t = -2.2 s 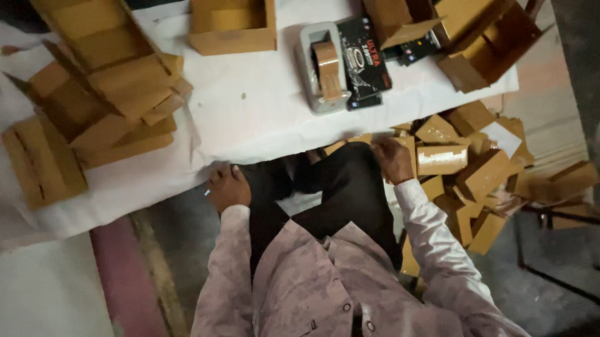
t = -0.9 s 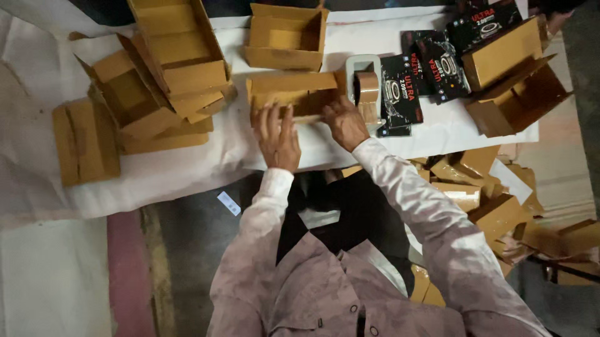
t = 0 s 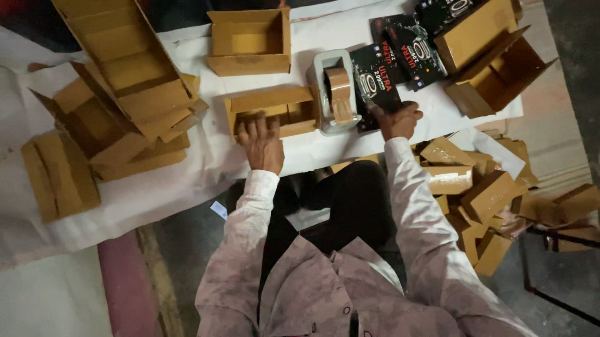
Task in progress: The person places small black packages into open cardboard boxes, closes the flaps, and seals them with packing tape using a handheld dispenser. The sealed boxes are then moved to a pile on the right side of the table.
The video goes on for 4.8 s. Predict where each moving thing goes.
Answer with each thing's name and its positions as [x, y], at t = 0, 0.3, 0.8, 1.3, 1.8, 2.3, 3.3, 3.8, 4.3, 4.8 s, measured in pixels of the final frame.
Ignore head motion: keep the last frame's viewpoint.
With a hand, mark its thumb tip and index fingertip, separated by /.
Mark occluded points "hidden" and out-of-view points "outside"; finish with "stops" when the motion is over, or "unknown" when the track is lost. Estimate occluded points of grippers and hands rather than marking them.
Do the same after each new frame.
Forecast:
black ULTRA package: [376, 82] [376, 87] [335, 102] [296, 113] [277, 118] [267, 117] [269, 104] [272, 109] [265, 115] [269, 116]
left hand: [277, 137]/[277, 121] [280, 130]/[275, 121] [281, 133]/[280, 128] [276, 127]/[269, 109] [280, 135]/[274, 113] [282, 140]/[275, 122] [279, 147]/[275, 118] [280, 136]/[265, 101] [270, 143]/[251, 133] [269, 146]/[259, 141]
right hand: [373, 108]/[410, 103] [380, 109]/[399, 108] [365, 100]/[373, 82] [316, 105]/[320, 90] [300, 101]/[307, 91] [303, 107]/[303, 75] [349, 113]/[349, 105] [349, 115]/[351, 109] [288, 119]/[301, 101] [285, 94]/[283, 91]

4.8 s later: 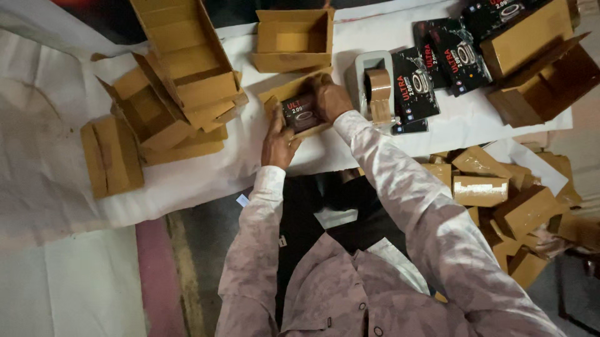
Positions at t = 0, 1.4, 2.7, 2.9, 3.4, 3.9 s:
small brown cardboard box: [300, 105] [309, 110] [308, 111] [309, 103] [310, 104] [316, 111]
strip of brown packing tape: hidden hidden [370, 135] [370, 150] [323, 111] [318, 113]
left hand: [301, 139]/[292, 134] [355, 146]/[329, 102] [368, 133]/[329, 92] [365, 135]/[330, 91] [317, 137]/[288, 99] [309, 131]/[295, 99]
right hand: [319, 91]/[317, 89] [379, 105]/[387, 110] [375, 137]/[379, 138] [368, 146]/[374, 148] [328, 116]/[333, 119] [316, 106]/[330, 109]

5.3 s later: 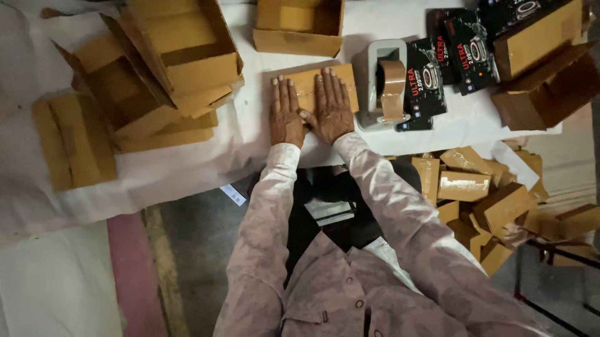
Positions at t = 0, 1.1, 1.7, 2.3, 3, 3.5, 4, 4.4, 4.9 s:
small brown cardboard box: [313, 92] [315, 84] [302, 102] [304, 99] [303, 98] [309, 110] [311, 111] [314, 111] [297, 101]
left hand: [304, 120]/[288, 85] [296, 119]/[294, 69] [282, 88]/[265, 77] [273, 86]/[263, 95] [257, 90]/[262, 94] [304, 118]/[269, 103] [290, 102]/[273, 102] [277, 100]/[274, 107] [309, 88]/[258, 93]
right hand: [298, 108]/[321, 73] [336, 138]/[351, 101] [314, 95]/[310, 67] [296, 113]/[302, 79] [279, 88]/[291, 74] [320, 84]/[330, 100] [305, 125]/[321, 89] [292, 148]/[292, 105] [305, 178]/[313, 146]

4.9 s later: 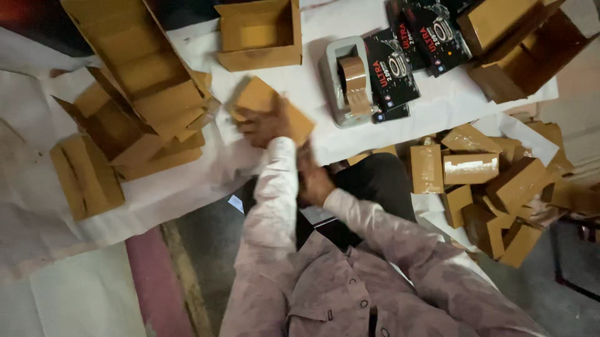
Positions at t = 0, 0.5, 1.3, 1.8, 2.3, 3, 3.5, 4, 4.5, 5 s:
small brown cardboard box: [272, 112] [285, 112] [281, 117] [277, 114] [276, 111] [278, 115] [283, 112] [278, 109] stops
strip of brown packing tape: hidden hidden hidden hidden [352, 113] [303, 94] [309, 90] hidden hidden hidden
left hand: [280, 99]/[235, 111] [286, 149]/[291, 103] [341, 137]/[325, 83] [341, 122]/[293, 76] [339, 120]/[291, 73] [299, 139]/[269, 95] [301, 138]/[274, 94] [282, 135]/[277, 90] [271, 93]/[257, 96] [285, 145]/[253, 98]
right hand: [288, 184]/[290, 152] [334, 170]/[328, 163] [358, 102]/[366, 104] [360, 101]/[375, 89] [355, 116]/[370, 112] [311, 97]/[312, 83] [311, 74]/[311, 64] [307, 127]/[295, 91] [286, 77]/[295, 62] [287, 87]/[296, 68]

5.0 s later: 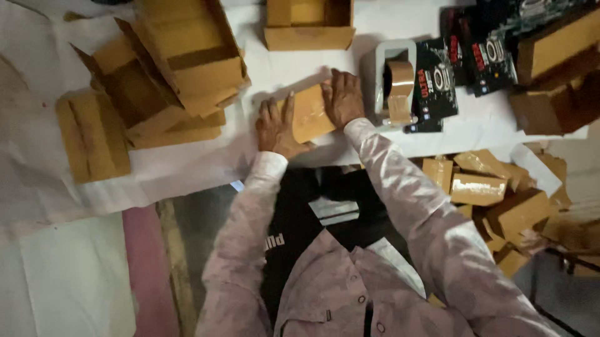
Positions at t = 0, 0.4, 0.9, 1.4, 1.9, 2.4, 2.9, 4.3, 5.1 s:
small brown cardboard box: [309, 112] [304, 114] [302, 113] [316, 117] [316, 127] [314, 131] [419, 120] hidden hidden
small brown cardboard box: [308, 21] [308, 21] [308, 21] [308, 21] [308, 21] [308, 21] [308, 21] [308, 21] [292, 35]
left hand: [311, 146]/[289, 93] [301, 150]/[287, 93] [304, 143]/[286, 88] [299, 108]/[275, 90] [293, 115]/[284, 106] [289, 127]/[277, 115] [283, 138]/[291, 124] [275, 134]/[277, 131] [285, 122]/[277, 118]
right hand: [324, 88]/[335, 70] [302, 155]/[302, 100] [309, 145]/[302, 89] [323, 149]/[322, 88] [351, 120]/[355, 110] [343, 115]/[356, 102] [443, 148]/[434, 140] [394, 159]/[387, 152] [316, 57]/[313, 50]

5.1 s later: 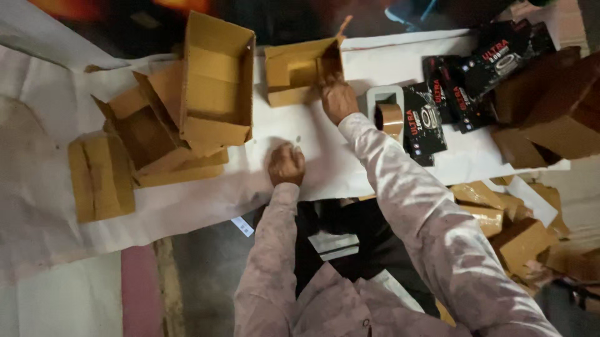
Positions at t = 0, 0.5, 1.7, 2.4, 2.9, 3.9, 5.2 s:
small brown cardboard box: [304, 71] [317, 126] [315, 122] [319, 120] [324, 123] [317, 113] [319, 114]
black ULTRA package: [424, 120] [424, 120] [375, 136] [320, 123] [323, 126] [318, 116] [322, 112]
left hand: [298, 148]/[290, 144] [313, 152]/[267, 131] [306, 156]/[306, 126] [306, 153]/[301, 134] [304, 154]/[301, 141] [304, 148]/[298, 138] [334, 142]/[331, 120]
right hand: [325, 89]/[322, 83] [388, 131]/[400, 120] [388, 131]/[391, 112] [331, 113]/[344, 90] [351, 114]/[353, 108] [324, 157]/[349, 146] [341, 142]/[336, 135]

